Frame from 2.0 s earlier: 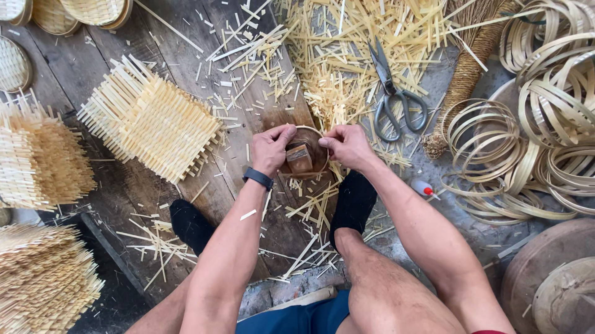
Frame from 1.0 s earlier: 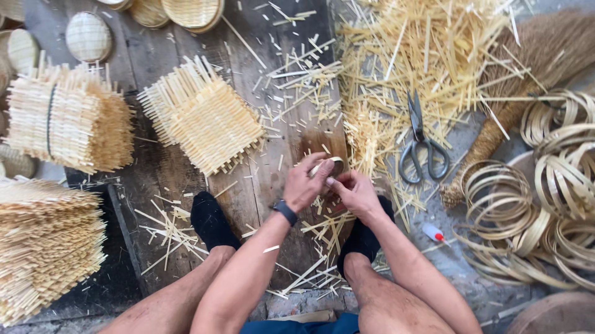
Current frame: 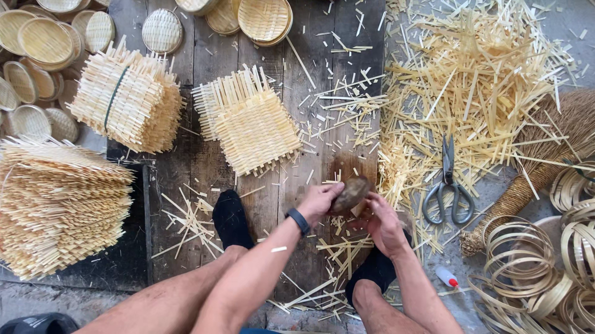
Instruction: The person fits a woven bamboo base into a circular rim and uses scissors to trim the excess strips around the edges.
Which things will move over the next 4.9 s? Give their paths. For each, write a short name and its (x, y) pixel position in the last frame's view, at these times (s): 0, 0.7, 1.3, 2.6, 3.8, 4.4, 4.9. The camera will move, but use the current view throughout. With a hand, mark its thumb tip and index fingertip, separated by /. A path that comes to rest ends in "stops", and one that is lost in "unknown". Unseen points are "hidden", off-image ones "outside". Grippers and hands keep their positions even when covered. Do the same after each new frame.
square woven bamboo mat: (256, 132) (254, 113) (338, 185) stops
bamboo rim hoop: hidden hidden hidden (538, 231) (381, 222) (382, 244) (380, 211)
left hand: (340, 182)/(340, 184) (261, 135)/(264, 120) (320, 186)/(310, 169) (308, 150)/(298, 139) (367, 178)/(368, 181) (383, 165)/(376, 203) (358, 168)/(362, 182)
right hand: (376, 200)/(362, 194) (374, 195)/(370, 191) (364, 198)/(365, 197) (489, 216)/(492, 213) (403, 235)/(414, 210) (390, 202)/(388, 202) (425, 196)/(406, 203)

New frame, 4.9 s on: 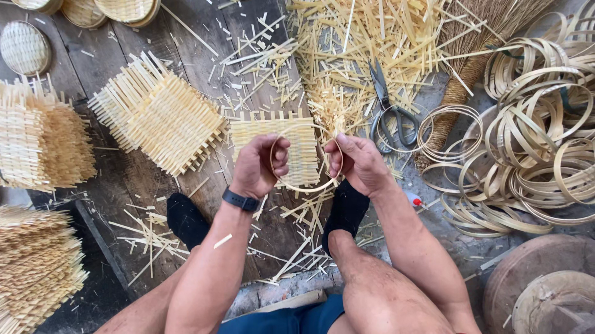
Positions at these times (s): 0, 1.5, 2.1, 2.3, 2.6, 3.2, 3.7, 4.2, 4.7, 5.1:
bamboo rim hoop: (306, 167) (305, 203) (300, 178) (301, 180) (301, 179) (279, 160) (279, 158) (280, 158) (283, 151) (283, 153)
left hand: (271, 132)/(280, 144) (274, 126)/(286, 172) (279, 138)/(286, 153) (283, 142)/(280, 158) (276, 137)/(273, 155) (253, 156)/(251, 148) (255, 156)/(251, 151) (258, 156)/(253, 150) (261, 144)/(256, 145) (262, 143)/(255, 141)
right hand: (342, 136)/(328, 150) (303, 166)/(296, 164) (327, 141)/(320, 158) (321, 143)/(329, 162) (323, 138)/(320, 159) (307, 152)/(315, 145) (305, 151)/(307, 145) (305, 148)/(308, 145) (308, 140)/(312, 136) (307, 142)/(311, 140)

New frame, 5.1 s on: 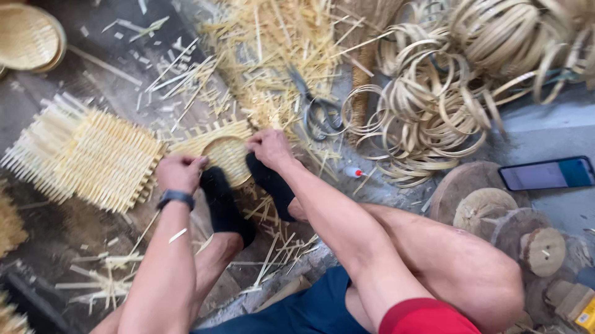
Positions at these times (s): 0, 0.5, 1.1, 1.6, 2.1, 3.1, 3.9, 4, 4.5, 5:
round dark wooden mold with handle: hidden hidden hidden (228, 151) (232, 157) (232, 144) (233, 146) (232, 144) (237, 148) (240, 146)
square woven bamboo mat: (219, 158) (231, 159) (230, 164) (223, 152) (230, 158) (230, 145) (231, 144) (230, 142) (235, 146) (238, 145)
bamboo rim hoop: (228, 161) (232, 161) (230, 167) (226, 153) (230, 158) (231, 144) (232, 145) (231, 143) (237, 147) (239, 146)
large metal scissors: (310, 99) (310, 99) (310, 99) (310, 99) (310, 99) (299, 144) (289, 129) (287, 131) (272, 133) (276, 132)
bunch of thin bamboo rings: (365, 110) (365, 110) (365, 110) (359, 111) (357, 99) (324, 80) stops
left hand: (205, 159)/(198, 159) (220, 136)/(219, 135) (219, 139)/(219, 143) (230, 176)/(231, 171) (243, 164)/(222, 144) (242, 153)/(224, 139) (245, 155)/(230, 138) (246, 152)/(232, 137) (245, 158)/(231, 137) (238, 163)/(240, 137)
right hand: (247, 144)/(250, 142) (235, 181)/(237, 193) (237, 142)/(247, 150) (334, 131)/(339, 125) (342, 100)/(345, 95) (300, 158)/(313, 143) (300, 131)/(309, 125) (298, 137)/(308, 127) (293, 139)/(302, 128) (296, 136)/(301, 126)

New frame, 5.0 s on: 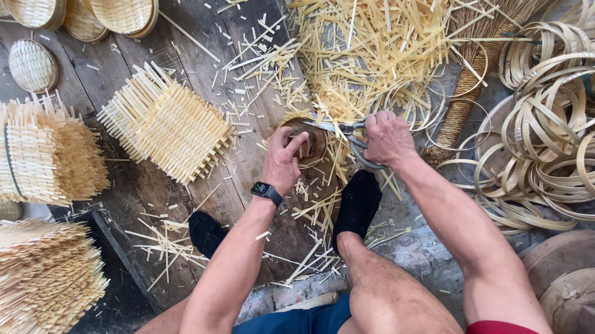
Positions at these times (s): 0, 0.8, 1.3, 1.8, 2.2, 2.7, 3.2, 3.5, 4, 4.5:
round dark wooden mold with handle: (303, 142) (299, 143) (297, 143) (298, 143) (301, 144) (299, 146) (300, 148) (297, 147) (301, 158) (301, 158)
square woven bamboo mat: (301, 141) (297, 143) (295, 143) (297, 143) (299, 144) (298, 146) (298, 148) (295, 148) (301, 160) (301, 160)
bamboo rim hoop: (302, 142) (299, 143) (297, 143) (297, 143) (300, 144) (298, 145) (299, 147) (295, 145) (303, 152) (300, 161)
large metal scissors: (346, 129) (343, 130) (348, 130) (353, 135) (347, 134) (348, 135) (341, 133) (347, 128) (354, 98) (354, 98)
left hand: (297, 159)/(305, 133) (304, 154)/(295, 133) (299, 157)/(296, 133) (304, 160)/(290, 132) (304, 157)/(292, 132) (292, 160)/(299, 134) (306, 162)/(310, 136) (298, 161)/(307, 136) (284, 141)/(282, 135) (282, 140)/(281, 137)
right hand: (367, 139)/(376, 129) (365, 141)/(373, 131) (371, 132)/(379, 133) (370, 139)/(380, 134) (366, 141)/(374, 133) (362, 144)/(377, 132) (359, 144)/(373, 133) (367, 137)/(377, 137) (331, 138)/(333, 127) (316, 145)/(320, 147)

